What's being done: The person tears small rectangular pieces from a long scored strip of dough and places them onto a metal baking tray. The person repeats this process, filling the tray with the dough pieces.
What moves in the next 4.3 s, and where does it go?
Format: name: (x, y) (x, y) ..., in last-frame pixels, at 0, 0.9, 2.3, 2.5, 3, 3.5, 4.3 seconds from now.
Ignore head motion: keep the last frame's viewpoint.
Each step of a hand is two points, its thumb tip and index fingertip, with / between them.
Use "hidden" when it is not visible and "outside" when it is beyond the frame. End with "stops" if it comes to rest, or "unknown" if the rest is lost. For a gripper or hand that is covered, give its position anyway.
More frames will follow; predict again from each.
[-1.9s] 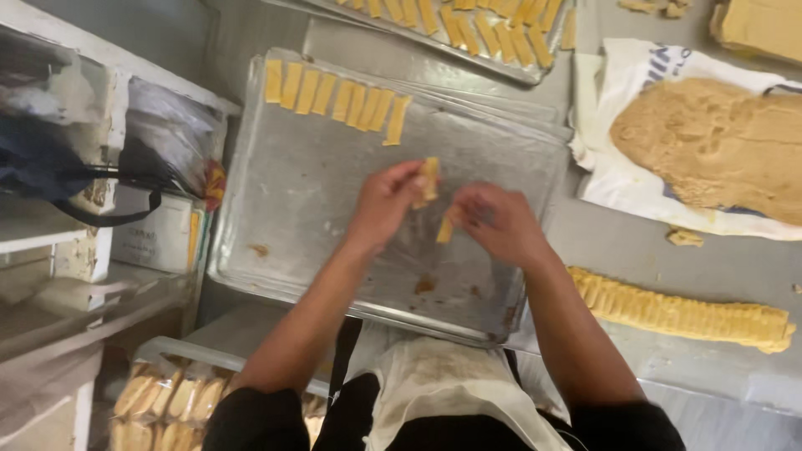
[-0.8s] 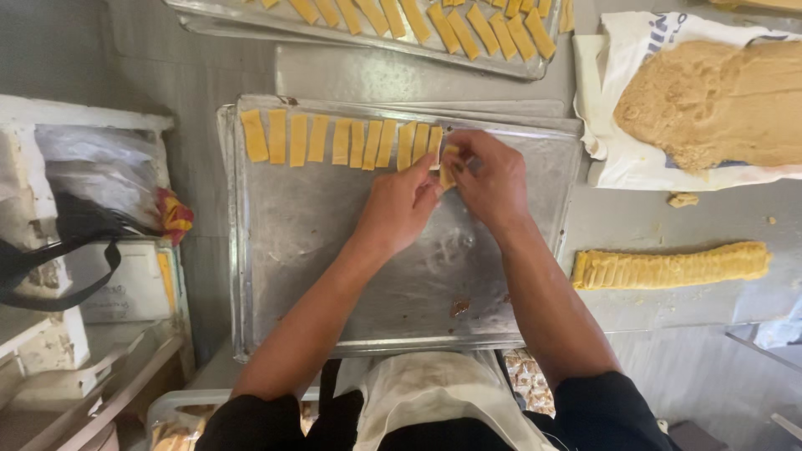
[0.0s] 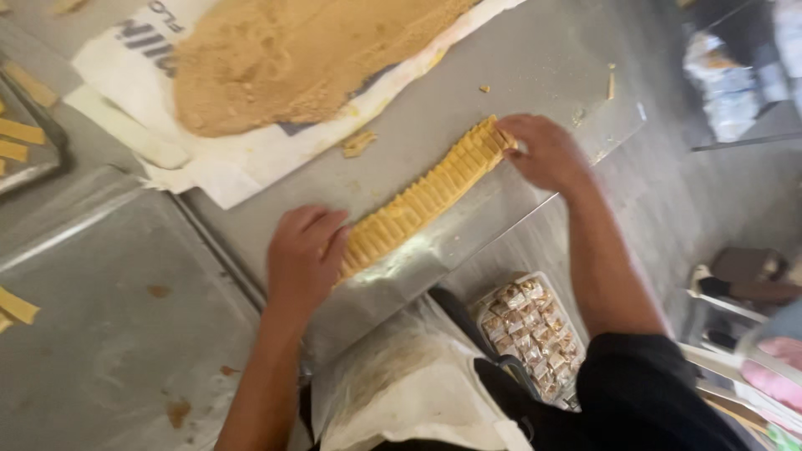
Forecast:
small bunch of dough pieces: (500, 135) (540, 131) (102, 321) (112, 337) (90, 303) (70, 300) (70, 300)
left hand: (345, 230)/(342, 213) (529, 139)/(527, 126) (118, 322)/(116, 300) (119, 331)/(120, 306) (103, 329)/(100, 301) (272, 267)/(266, 250) (527, 159)/(527, 147)
right hand: (503, 150)/(491, 121) (539, 146)/(544, 125) (130, 310)/(120, 300) (116, 280)/(94, 278) (116, 284)/(91, 267) (447, 167)/(430, 147) (566, 151)/(562, 138)

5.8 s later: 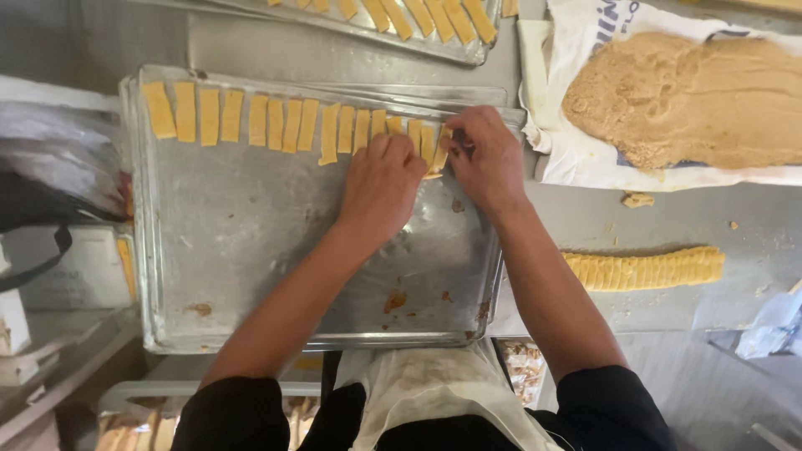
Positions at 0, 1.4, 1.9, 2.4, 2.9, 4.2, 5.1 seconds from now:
yellow dough piece: (440, 153) hidden hidden hidden hidden (476, 178) (476, 178)
stack of dough pieces: hidden (735, 280) (741, 285) outside (654, 255) (478, 192) (508, 201)
left hand: (418, 180)/(419, 174) (644, 252)/(662, 239) (725, 293)/(731, 288) (773, 309)/(786, 294) (641, 267)/(637, 244) (475, 177)/(483, 175) (509, 191)/(512, 180)
right hand: (446, 142)/(449, 123) (745, 289)/(746, 255) (740, 290)/(743, 263) outside (669, 270)/(687, 260) (507, 223)/(519, 214) (554, 164)/(562, 152)

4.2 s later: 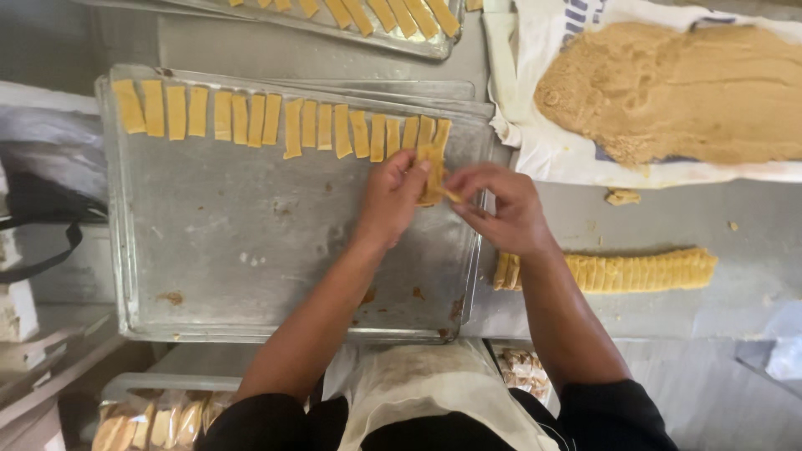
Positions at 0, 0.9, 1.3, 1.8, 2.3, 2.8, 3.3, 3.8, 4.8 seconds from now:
stack of dough pieces: (430, 175) (459, 184) (397, 197) (171, 231) (180, 234) (159, 226) (192, 224) (189, 237) hidden
yellow dough piece: hidden (493, 147) (461, 172) (461, 172) (461, 172) (461, 172) (461, 172) (461, 172) hidden
yellow dough piece: hidden hidden hidden (59, 259) outside outside outside outside hidden
yellow dough piece: hidden hidden hidden hidden (192, 228) (220, 215) (195, 209) (167, 203) hidden
left hand: (425, 161)/(436, 159) (456, 173)/(463, 163) (390, 184)/(405, 175) (152, 228)/(163, 205) (166, 226)/(173, 210) (132, 222)/(156, 203) (169, 213)/(186, 198) (180, 234)/(186, 201) (493, 281)/(503, 269)
right hand: (451, 205)/(460, 195) (504, 145)/(507, 132) (410, 195)/(417, 186) (207, 207)/(199, 190) (177, 240)/(176, 228) (208, 212)/(211, 193) (179, 265)/(183, 254) (187, 232)/(183, 212) (664, 297)/(676, 267)

